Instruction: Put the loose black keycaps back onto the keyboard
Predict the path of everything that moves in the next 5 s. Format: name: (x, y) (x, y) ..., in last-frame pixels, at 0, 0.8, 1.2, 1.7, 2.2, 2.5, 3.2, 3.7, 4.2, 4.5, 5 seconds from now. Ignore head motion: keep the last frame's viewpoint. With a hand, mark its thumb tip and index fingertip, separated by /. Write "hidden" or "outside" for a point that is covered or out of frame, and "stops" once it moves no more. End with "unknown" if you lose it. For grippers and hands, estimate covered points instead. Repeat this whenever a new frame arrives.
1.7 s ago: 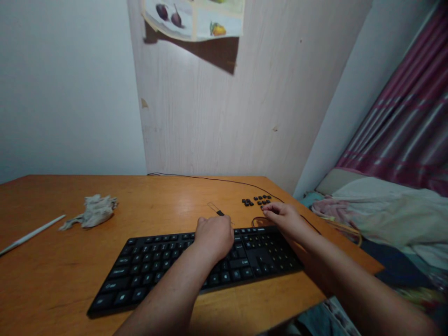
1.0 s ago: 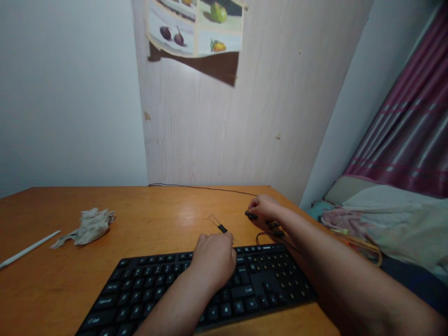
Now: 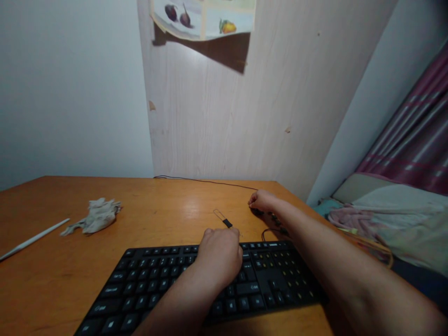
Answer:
small black keycap: (250, 205) (247, 205) (248, 208) (248, 209) (258, 232) (263, 251) (262, 255) (262, 255) (262, 254) (262, 254) hidden
right hand: (249, 205)/(250, 202) (247, 207)/(248, 208) (252, 210)/(249, 210) (251, 212)/(249, 211) (263, 232)/(262, 232) (269, 255)/(266, 251) (269, 257)/(265, 254) (269, 258)/(266, 256) (276, 268)/(262, 258) (277, 270)/(261, 254) (284, 266)/(267, 251)

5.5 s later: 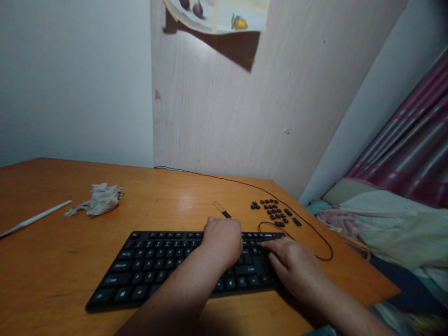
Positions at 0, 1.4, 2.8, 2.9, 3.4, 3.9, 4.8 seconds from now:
small black keycap: (254, 203) (255, 202) (255, 225) (255, 226) (256, 228) (257, 230) (268, 238)
left hand: (236, 235)/(235, 235) (237, 235)/(236, 234) (253, 224)/(253, 222) (253, 227)/(253, 224) (254, 229)/(254, 225) (259, 225)/(255, 225) (251, 226)/(254, 221)
right hand: (274, 253)/(260, 246) (256, 205)/(260, 205) (254, 231)/(253, 230) (254, 233)/(252, 231) (258, 236)/(253, 231) (262, 236)/(254, 230) (269, 240)/(269, 238)

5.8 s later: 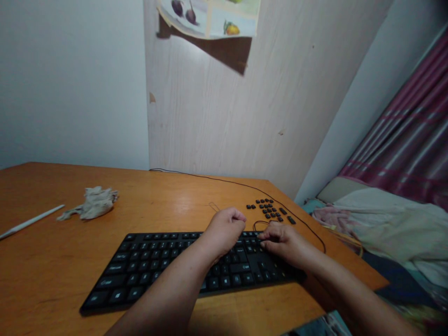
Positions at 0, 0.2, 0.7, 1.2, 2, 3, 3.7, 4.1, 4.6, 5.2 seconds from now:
small black keycap: (249, 206) (249, 206) (249, 206) (249, 206) (249, 206) (249, 209) (245, 222) (249, 230) (255, 240) (257, 250)
left hand: (243, 225)/(247, 223) (242, 226)/(247, 223) (240, 225)/(246, 223) (238, 224)/(243, 221) (234, 225)/(239, 226) (234, 226)/(238, 226) (244, 214)/(244, 218) (248, 223)/(246, 221) (251, 232)/(253, 226) (247, 225)/(249, 223)
right hand: (264, 244)/(262, 244) (265, 245)/(263, 246) (268, 241)/(263, 245) (269, 246)/(262, 248) (257, 209)/(255, 207) (251, 209)/(251, 209) (248, 221)/(248, 222) (249, 229)/(249, 225) (259, 236)/(258, 238) (261, 250)/(260, 251)

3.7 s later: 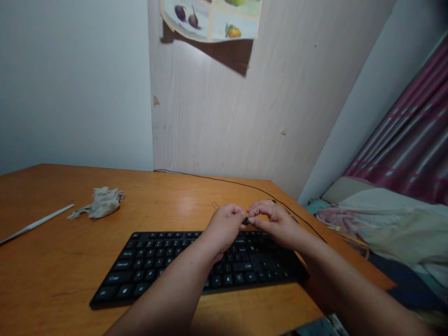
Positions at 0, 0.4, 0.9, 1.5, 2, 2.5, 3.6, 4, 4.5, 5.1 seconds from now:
small black keycap: (246, 220) (250, 228) (257, 237) (259, 248) (256, 247) (256, 247) hidden hidden hidden hidden
small black keycap: (255, 207) (255, 207) (255, 207) (255, 207) (255, 207) (255, 207) (255, 207) (254, 208) (245, 212) (254, 227)
left hand: (246, 214)/(247, 217) (250, 222)/(248, 221) (254, 231)/(255, 226) (249, 225)/(251, 223) (248, 225)/(251, 224) (247, 225)/(251, 225) (246, 233)/(250, 234) (247, 233)/(251, 235) (246, 220)/(247, 218) (253, 225)/(256, 227)
right hand: (250, 221)/(250, 222) (251, 229)/(252, 225) (262, 236)/(261, 238) (264, 250)/(262, 250) (264, 253)/(260, 252) (272, 261)/(258, 245) (257, 208)/(257, 210) (258, 209)/(257, 213) (251, 214)/(247, 214) (260, 228)/(256, 227)

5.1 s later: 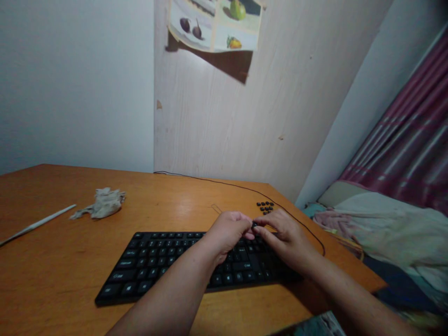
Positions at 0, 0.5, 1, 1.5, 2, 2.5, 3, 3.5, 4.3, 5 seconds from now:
small black keycap: (254, 226) (262, 233) (259, 233) (274, 240) (273, 246) (266, 247) stops
left hand: (252, 226)/(255, 228) (258, 237)/(259, 230) (255, 235)/(254, 232) (254, 231)/(254, 225) (249, 228)/(249, 223) (248, 228)/(249, 224) stops
right hand: (259, 229)/(256, 228) (264, 234)/(261, 241) (259, 241)/(255, 236) (273, 243)/(272, 240) (272, 250)/(272, 249) (267, 253)/(266, 252) (267, 252)/(268, 251) (267, 248)/(268, 252) (263, 245)/(270, 251) (263, 245)/(270, 248)

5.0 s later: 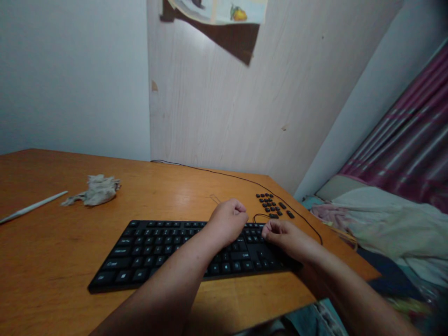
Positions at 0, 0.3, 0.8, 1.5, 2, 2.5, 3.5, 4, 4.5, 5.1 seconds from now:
right hand: (261, 236)/(268, 239) (262, 236)/(267, 238) (262, 238)/(269, 240) (262, 238)/(266, 238) (262, 236)/(268, 236) (267, 242)/(263, 242) (274, 251)/(261, 242) (272, 253)/(260, 242) (274, 250)/(262, 244) (277, 245)/(263, 239)

